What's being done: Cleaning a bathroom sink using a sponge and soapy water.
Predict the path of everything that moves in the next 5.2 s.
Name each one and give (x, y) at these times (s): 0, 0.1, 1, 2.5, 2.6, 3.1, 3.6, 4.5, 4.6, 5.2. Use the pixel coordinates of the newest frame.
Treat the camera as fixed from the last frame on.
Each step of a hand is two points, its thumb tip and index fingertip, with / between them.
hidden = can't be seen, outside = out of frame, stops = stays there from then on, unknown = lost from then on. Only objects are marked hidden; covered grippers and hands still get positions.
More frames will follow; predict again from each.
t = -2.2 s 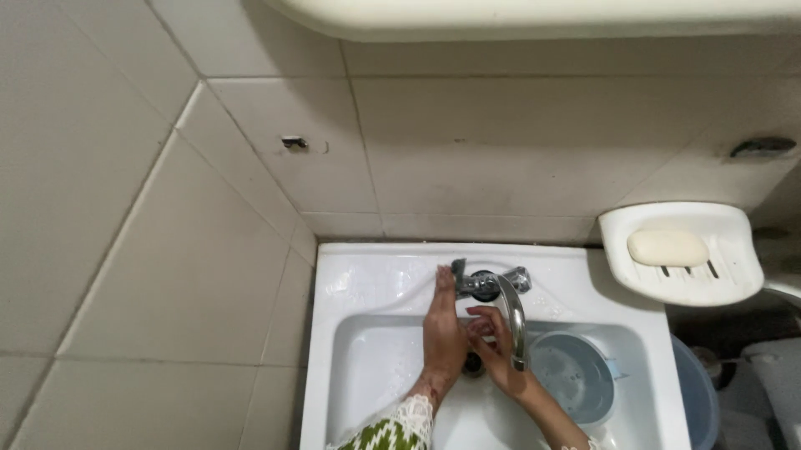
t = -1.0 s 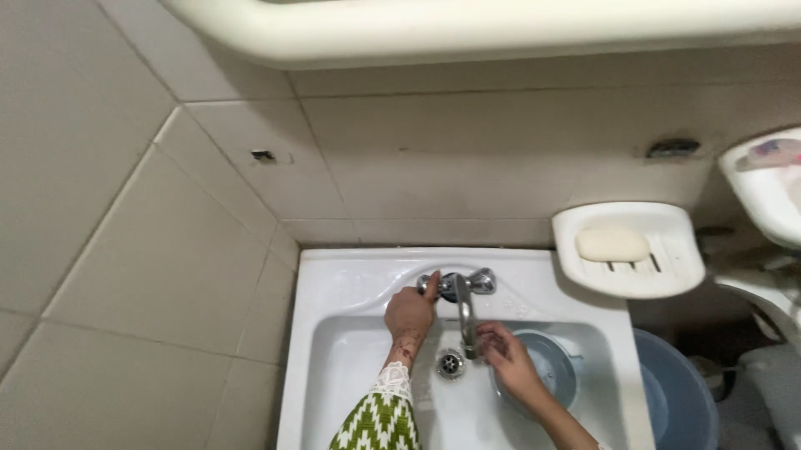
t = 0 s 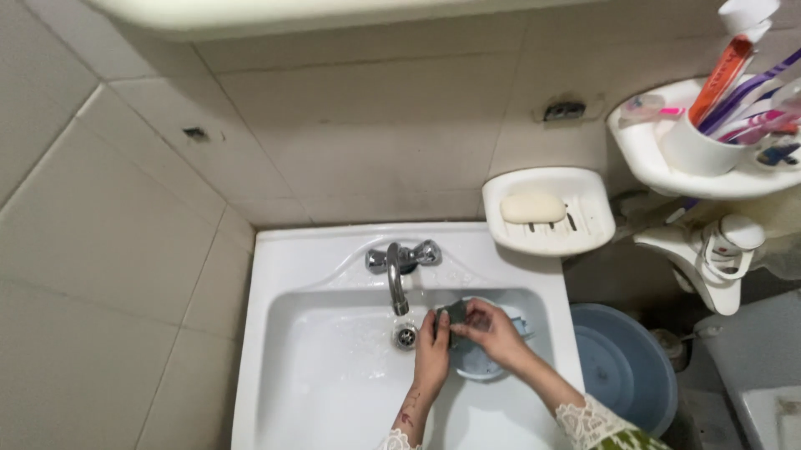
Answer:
dark green scouring sponge: (452, 316) (455, 317) hidden (340, 330) (327, 344) (339, 318) (355, 318) (342, 292) (332, 291) (304, 299)
left hand: (445, 316)/(436, 312) (448, 320)/(439, 318) (368, 435)/(363, 426) (319, 423)/(315, 430) (319, 421)/(314, 429) (323, 431)/(320, 435) (323, 426)/(318, 435) (332, 435)/(327, 441) (339, 433)/(332, 439) (353, 434)/(347, 441)
right hand: (455, 330)/(461, 321) (462, 322)/(469, 316) (470, 336)/(460, 332) (335, 375)/(331, 334) (325, 394)/(319, 347) (328, 363)/(332, 317) (353, 344)/(347, 314) (389, 279)/(366, 253) (380, 284)/(356, 272) (376, 284)/(343, 283)

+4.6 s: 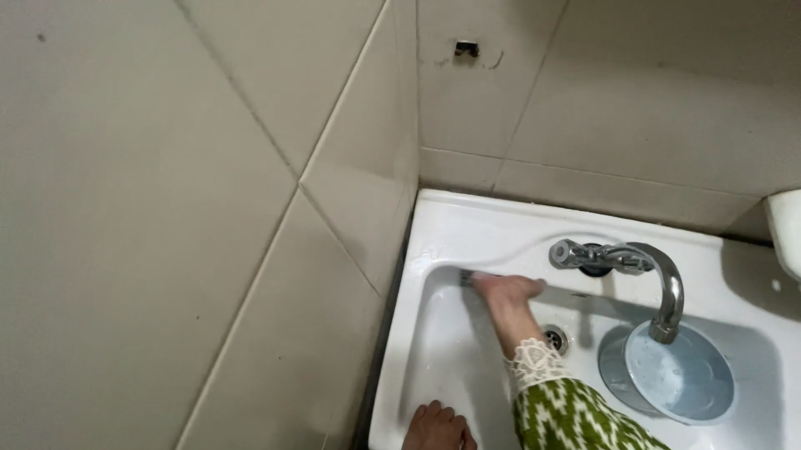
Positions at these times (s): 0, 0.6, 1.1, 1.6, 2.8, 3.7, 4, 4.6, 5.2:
dark green scouring sponge: (473, 278) (442, 281) (473, 275) (461, 267) (487, 282) (516, 290) (504, 292) (535, 295) (580, 296)
right hand: (543, 282)/(501, 262) (542, 282)/(488, 271) (541, 296)/(484, 275) (533, 295)/(470, 278) (563, 293)/(516, 270) (595, 308)/(545, 291) (592, 307)/(544, 289) (600, 281)/(563, 275) (569, 294)/(565, 291)

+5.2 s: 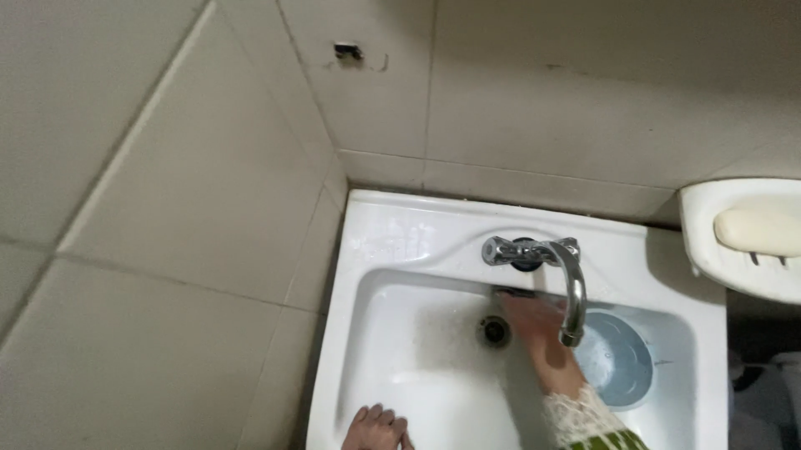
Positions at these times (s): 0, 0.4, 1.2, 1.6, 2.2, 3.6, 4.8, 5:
dark green scouring sponge: (513, 292) (463, 282) (497, 284) (578, 351) (569, 351) (597, 307) (642, 355) (646, 360)
light blue plastic mug: (609, 360) (609, 360) (609, 360) (609, 360) (587, 365) (457, 376) (444, 344) (444, 344)
left hand: (400, 435)/(395, 432) (400, 436)/(392, 433) (407, 440)/(399, 441) (457, 384)/(444, 388) (572, 385)/(551, 362) (437, 406)/(413, 391) (535, 446)/(498, 424) (529, 443)/(493, 420)
right hand: (501, 291)/(500, 286) (462, 289)/(470, 279) (518, 296)/(510, 290) (595, 351)/(588, 337) (585, 357)/(583, 347) (644, 332)/(603, 309) (651, 386)/(628, 351) (661, 392)/(640, 342)

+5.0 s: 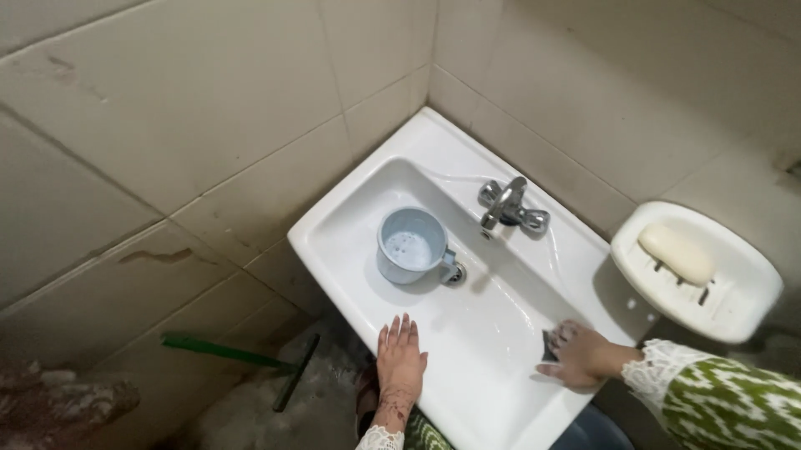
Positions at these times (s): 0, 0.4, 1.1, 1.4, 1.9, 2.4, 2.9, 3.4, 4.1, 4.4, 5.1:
dark green scouring sponge: (551, 345) (533, 293) (492, 251) (499, 257) (494, 249) (497, 254) (479, 233) (480, 229) (449, 195) (476, 225) (442, 201)
right hand: (544, 367)/(557, 338) (538, 337)/(524, 296) (519, 275)/(494, 251) (524, 287)/(505, 261) (517, 291)/(499, 255) (521, 298)/(504, 258) (507, 273)/(483, 235) (501, 283)/(483, 238) (460, 230)/(446, 204) (496, 265)/(486, 235) (460, 230)/(435, 211)

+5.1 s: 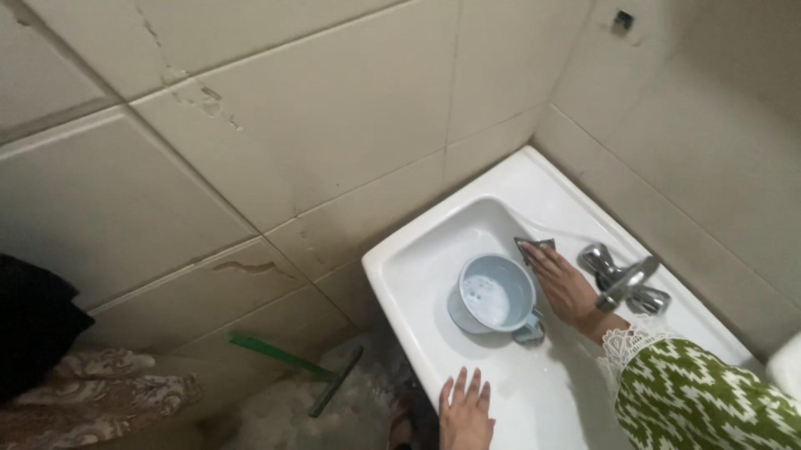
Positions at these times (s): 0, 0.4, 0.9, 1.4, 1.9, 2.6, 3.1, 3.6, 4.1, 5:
dark green scouring sponge: (533, 249) (551, 287) (565, 319) (550, 288) (584, 351) (619, 393) (603, 360) (642, 384) (612, 378) (556, 282)
light blue plastic mug: (494, 295) (494, 295) (494, 295) (494, 295) (494, 295) (494, 295) (494, 295) (494, 295) (494, 295) (513, 308)
left hand: (494, 423)/(485, 383) (492, 418)/(484, 380) (493, 409)/(484, 372) (492, 412)/(485, 375) (493, 414)/(480, 370) (495, 419)/(483, 373) (502, 430)/(492, 382) (503, 419)/(499, 372) (463, 364)/(461, 330) (489, 316)/(472, 286)
right hand: (549, 284)/(523, 258) (587, 326)/(563, 299) (604, 338)/(565, 320) (587, 313)/(549, 294) (633, 360)/(593, 344) (606, 424)/(608, 389) (653, 406)/(602, 365) (673, 371)/(634, 373) (655, 426)/(609, 381) (569, 302)/(557, 280)

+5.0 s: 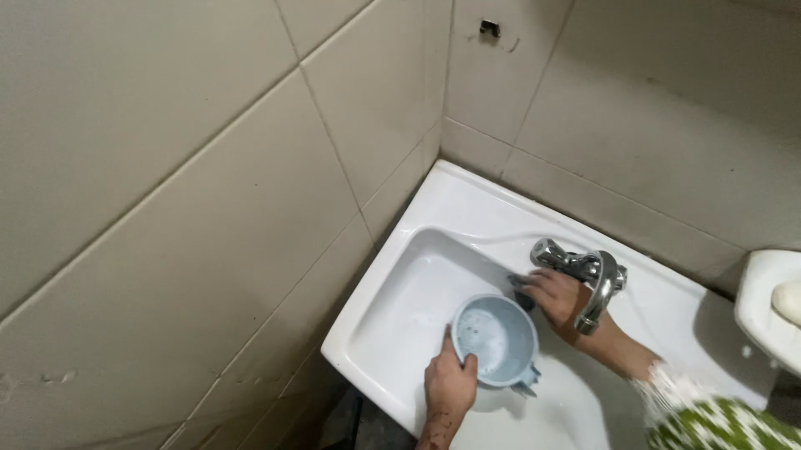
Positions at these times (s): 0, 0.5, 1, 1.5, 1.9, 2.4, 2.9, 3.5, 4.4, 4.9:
dark green scouring sponge: (522, 291) (560, 397) (521, 352) (575, 386) (555, 401) (529, 400) (439, 347) (413, 320) (464, 299) (446, 317)
light blue plastic mug: (494, 341) (596, 415) (513, 365) (441, 237) (437, 191) (454, 176) (454, 166) stops
left hand: (474, 358)/(443, 326) (560, 416)/(550, 380) (480, 362)/(469, 347) (407, 228)/(408, 230) (403, 196)/(398, 179) (429, 199)/(404, 183) (410, 350)/(396, 361) (419, 395)/(403, 388) (411, 384)/(392, 384) (407, 375)/(388, 377)
right hand: (542, 307)/(522, 289) (573, 406)/(575, 404) (529, 363)/(530, 374) (584, 397)/(582, 389) (561, 422)/(552, 386) (532, 446)/(519, 404) (439, 393)/(430, 353) (412, 358)/(401, 327) (461, 332)/(458, 294) (443, 349)/(437, 314)

